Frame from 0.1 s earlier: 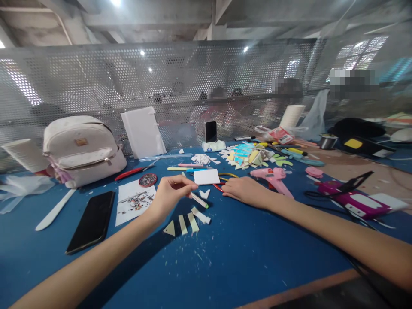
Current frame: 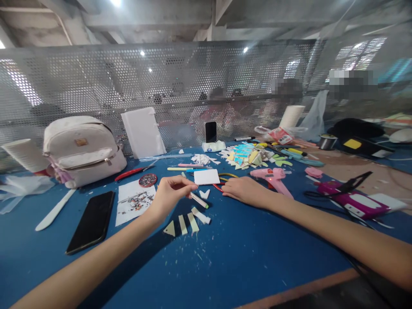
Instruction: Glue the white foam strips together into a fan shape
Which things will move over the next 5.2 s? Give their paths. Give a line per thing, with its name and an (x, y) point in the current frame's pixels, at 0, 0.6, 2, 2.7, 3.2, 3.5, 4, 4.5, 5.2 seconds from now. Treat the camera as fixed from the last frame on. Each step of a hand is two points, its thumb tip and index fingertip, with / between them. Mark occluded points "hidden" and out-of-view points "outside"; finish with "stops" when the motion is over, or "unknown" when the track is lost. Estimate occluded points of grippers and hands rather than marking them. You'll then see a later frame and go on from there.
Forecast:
red-handled scissors: (220, 188) (220, 188) (219, 186) (218, 184) (217, 183) (217, 179) (219, 176) stops
right hand: (223, 193)/(228, 196) (224, 187)/(224, 191) (231, 192)/(232, 195) (227, 191)/(231, 198) (223, 188)/(227, 194) (223, 182)/(227, 186) (230, 178)/(229, 182) (227, 172)/(230, 185) (232, 175)/(231, 178)

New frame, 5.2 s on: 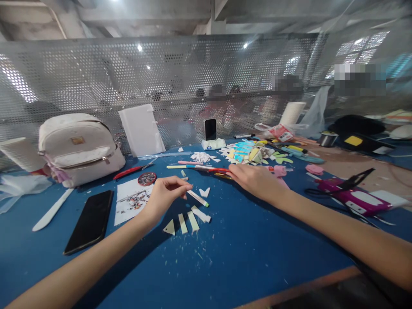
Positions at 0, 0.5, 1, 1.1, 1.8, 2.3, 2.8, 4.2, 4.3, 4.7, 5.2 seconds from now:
red-handled scissors: (218, 172) (218, 167) (217, 167) (217, 167) (224, 165) (222, 164) (224, 166) (224, 187) stops
left hand: (191, 184)/(188, 189) (191, 184)/(188, 189) (193, 184)/(190, 189) (197, 183)/(194, 187) (225, 160)/(222, 157) (226, 159)/(223, 156) (228, 159)/(224, 156) (211, 180)/(209, 181) (212, 179)/(209, 180) (212, 176)/(210, 177) (215, 177)/(212, 178)
right hand: (232, 173)/(232, 175) (235, 164)/(232, 168) (230, 164)/(230, 168) (229, 164)/(231, 169) (234, 165)/(232, 164) (234, 162)/(226, 162) (235, 163)/(230, 166) (228, 179)/(223, 178) (227, 179)/(220, 178) (235, 165)/(233, 170) (232, 165)/(234, 163)

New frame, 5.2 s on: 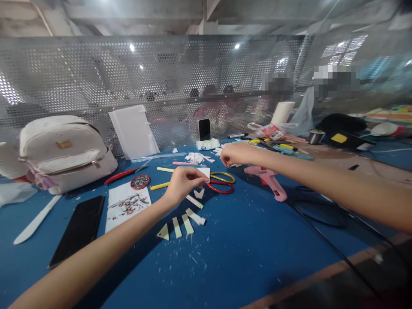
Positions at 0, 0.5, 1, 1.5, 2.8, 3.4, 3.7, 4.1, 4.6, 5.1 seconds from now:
left hand: (209, 178)/(206, 179) (210, 180)/(206, 183) (210, 181)/(207, 185) (209, 182)/(204, 185) (206, 183)/(203, 186) stops

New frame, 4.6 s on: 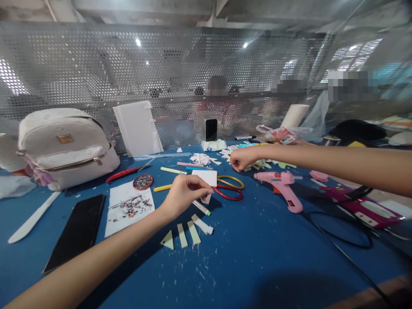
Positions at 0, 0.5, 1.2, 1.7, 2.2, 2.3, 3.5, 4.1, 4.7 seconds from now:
left hand: (214, 188)/(210, 193) (214, 188)/(210, 193) (212, 189)/(208, 193) (213, 190)/(208, 194) (209, 182)/(206, 185) (208, 179)/(206, 180) (191, 186)/(196, 187) (185, 192)/(187, 189) (186, 187)/(183, 189)
right hand: (234, 173)/(232, 171) (233, 174)/(229, 172) (234, 174)/(232, 172) (231, 177)/(229, 174) (224, 169)/(225, 169) (216, 169)/(216, 172) (188, 189)/(191, 190) (191, 188)/(186, 178) (192, 189)/(183, 182)

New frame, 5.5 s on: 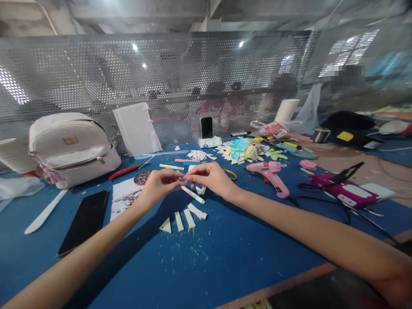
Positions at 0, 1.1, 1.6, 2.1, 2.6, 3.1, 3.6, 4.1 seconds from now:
left hand: (188, 180)/(185, 180) (180, 174)/(179, 176) (186, 179)/(187, 181) (179, 175)/(181, 154) (178, 180)/(178, 179) (174, 205)/(172, 203) (184, 186)/(181, 187) (194, 193)/(185, 188)
right hand: (186, 177)/(186, 182) (181, 189)/(179, 192) (181, 185)/(181, 190) (186, 175)/(187, 180) (187, 173)/(198, 185) (183, 187)/(183, 190) (185, 176)/(194, 190) (183, 187)/(190, 197)

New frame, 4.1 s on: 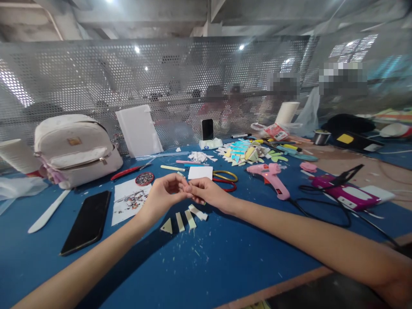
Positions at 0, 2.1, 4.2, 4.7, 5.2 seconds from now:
white foam strip: (198, 213) (198, 212) (212, 205) stops
left hand: (195, 194)/(186, 188) (139, 247)/(148, 231) unknown
right hand: (185, 187)/(191, 198) (199, 220)/(187, 207) (214, 210)/(209, 199) (216, 214)/(207, 199) (214, 212)/(206, 198)

